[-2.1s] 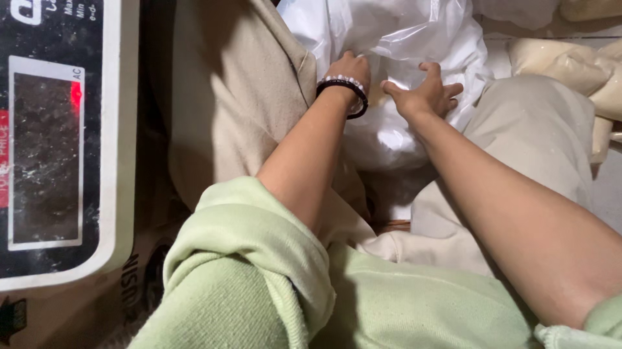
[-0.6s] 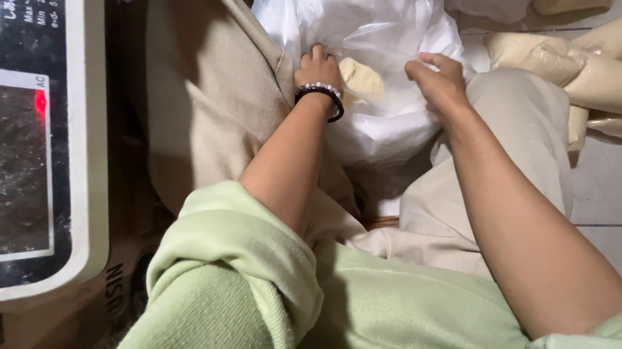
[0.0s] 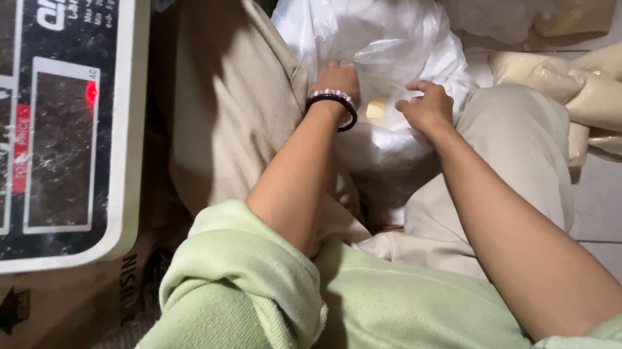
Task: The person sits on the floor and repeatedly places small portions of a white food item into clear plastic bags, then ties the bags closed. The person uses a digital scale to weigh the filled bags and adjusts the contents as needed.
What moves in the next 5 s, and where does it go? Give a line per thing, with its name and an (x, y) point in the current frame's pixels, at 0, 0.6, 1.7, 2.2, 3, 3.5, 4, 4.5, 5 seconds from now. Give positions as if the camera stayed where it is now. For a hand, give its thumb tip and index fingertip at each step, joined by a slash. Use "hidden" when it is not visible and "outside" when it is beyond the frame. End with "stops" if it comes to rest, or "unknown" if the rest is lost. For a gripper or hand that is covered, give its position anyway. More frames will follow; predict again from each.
large white plastic bag of food: (377, 87) (371, 68) (259, 218) stops
left hand: (348, 90)/(350, 77) (368, 108)/(361, 95) (294, 152)/(290, 99) (23, 344)/outside unknown
right hand: (399, 107)/(409, 88) (384, 108)/(385, 95) (311, 147)/(288, 115) (121, 236)/(84, 188) unknown

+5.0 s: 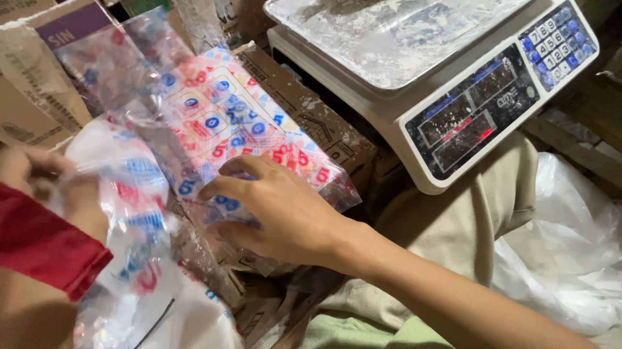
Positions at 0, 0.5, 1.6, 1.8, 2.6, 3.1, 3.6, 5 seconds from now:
plastic bag pack with red and blue PUM logos: (121, 194) (235, 105) (211, 104) (195, 76) (222, 97) (201, 95) (171, 132) (163, 186)
plastic bag pack labelled 10 x 20: hidden hidden hidden hidden hidden hidden (87, 315) (82, 114)
left hand: (117, 190)/(103, 181) (213, 61)/(209, 52) (167, 122)/(127, 106) (109, 93)/(120, 90) (135, 77)/(138, 77) (119, 131)/(115, 113) (117, 266)/(119, 256) (134, 36)/(134, 18)
right hand: (225, 235)/(209, 200) (227, 157)/(246, 86) (266, 121)/(256, 89) (272, 123)/(250, 103) (300, 144)/(295, 126) (271, 127)/(282, 98) (249, 161)/(244, 130) (179, 235)/(175, 191)

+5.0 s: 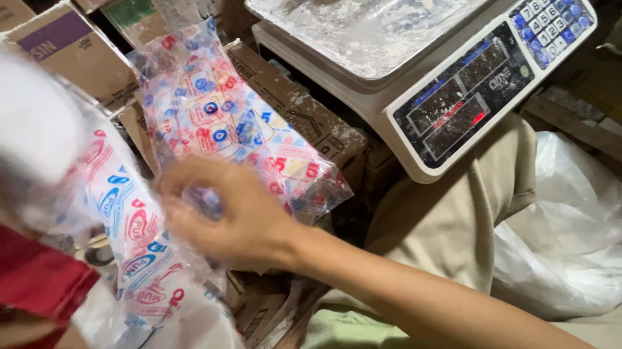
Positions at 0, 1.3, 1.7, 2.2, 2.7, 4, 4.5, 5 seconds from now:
plastic bag pack labelled 10 x 20: (34, 126) (176, 122) (186, 112) (196, 117) (199, 116) (184, 126) (180, 123) (187, 120)
small clear plastic bag: hidden hidden hidden hidden hidden hidden (287, 113) (335, 92)
left hand: (104, 45)/(102, 27) (147, 136)/(199, 115) (233, 148)/(231, 152) (270, 149)/(267, 120) (278, 153)/(273, 140) (297, 127)/(282, 100) (281, 131)/(279, 105) (276, 127)/(270, 103)
right hand: (168, 241)/(162, 197) (247, 133)/(236, 143) (300, 131)/(273, 127) (313, 117)/(312, 104) (311, 125)/(309, 112) (276, 110)/(272, 128) (306, 89)/(295, 111) (404, 51)/(383, 64)

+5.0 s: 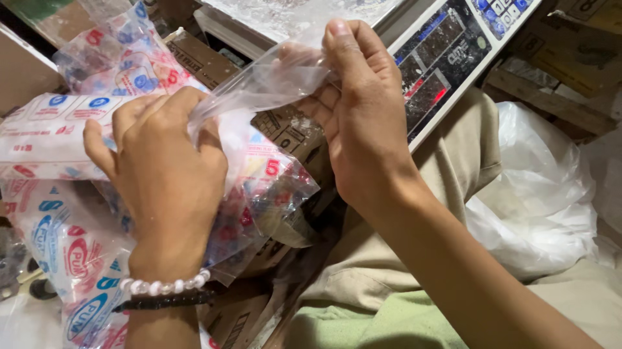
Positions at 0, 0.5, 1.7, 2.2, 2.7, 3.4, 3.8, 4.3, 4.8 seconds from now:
plastic bag pack labelled 10 x 20: (97, 131) (155, 128) hidden hidden hidden hidden hidden hidden hidden
small clear plastic bag: (267, 82) (282, 72) (329, 99) (337, 101) (377, 104) (441, 134) (495, 138) (558, 143) (620, 139)
left hand: (214, 127)/(203, 100) (187, 140)/(139, 90) unknown
right hand: (339, 27)/(319, 45) (429, 5)/(396, 22) (443, 22)/(420, 26) (458, 19)/(424, 40) (492, 4)/(452, 32) (528, 22)/(470, 56) (609, 63)/(568, 81) outside outside

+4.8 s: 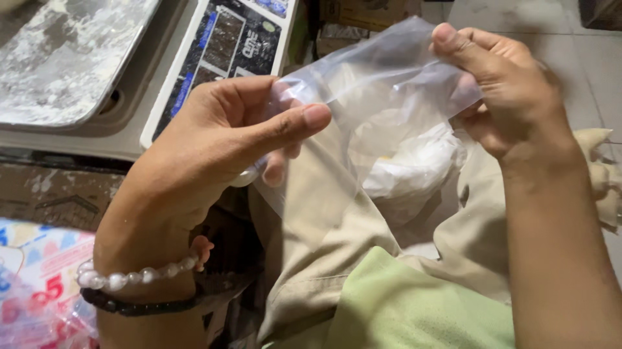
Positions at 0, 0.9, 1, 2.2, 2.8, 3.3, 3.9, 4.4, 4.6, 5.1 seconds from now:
small clear plastic bag: (369, 97) (384, 87) (380, 89) (407, 77) (411, 79) (424, 79) (429, 87) (431, 103) (408, 119) (404, 111)
left hand: (319, 117)/(308, 134) (330, 84)/(326, 95) (322, 74)/(323, 79) (366, 45)/(364, 58) (348, 71)/(338, 27) (377, 87)/(386, 52) (365, 80)/(365, 54) (413, 96)/(412, 100) (410, 110)/(407, 108) (419, 113)/(392, 107)
right hand: (446, 26)/(441, 51) (462, 42)/(461, 59) (456, 49)/(457, 65) (457, 63)/(456, 73) (475, 69)/(473, 74) (480, 68)/(479, 76) (488, 76)/(488, 81) (443, 88)/(443, 92) (413, 110)/(410, 107) (410, 126)/(406, 121)

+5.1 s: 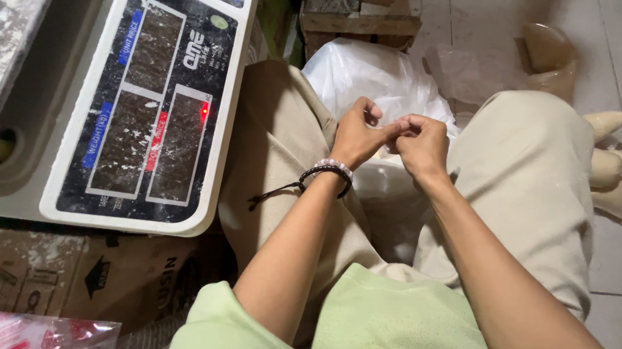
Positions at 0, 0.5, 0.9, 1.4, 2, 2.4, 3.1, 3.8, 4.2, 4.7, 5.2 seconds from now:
small clear plastic bag: (389, 121) (386, 120) (380, 117) (377, 123) (380, 118) (380, 125) (376, 125) (386, 134) (385, 125) (393, 127) (385, 117)
left hand: (405, 125)/(375, 116) (364, 106)/(363, 103) (370, 121)/(364, 119) (362, 122)/(360, 121) (379, 120)/(365, 121) (374, 110)/(366, 120) (364, 112)/(363, 121) (371, 115)/(373, 126) (362, 107)/(363, 118) (373, 115)/(393, 119) (363, 98)/(364, 107)
right hand: (396, 137)/(391, 131) (392, 112)/(408, 123) (385, 119)/(401, 125) (387, 128)/(397, 128) (387, 127)/(394, 128) (384, 134)/(389, 130) (390, 123)/(393, 122) (392, 113)/(396, 127) (400, 108)/(412, 126) (402, 118)/(403, 113) (404, 101)/(401, 105)

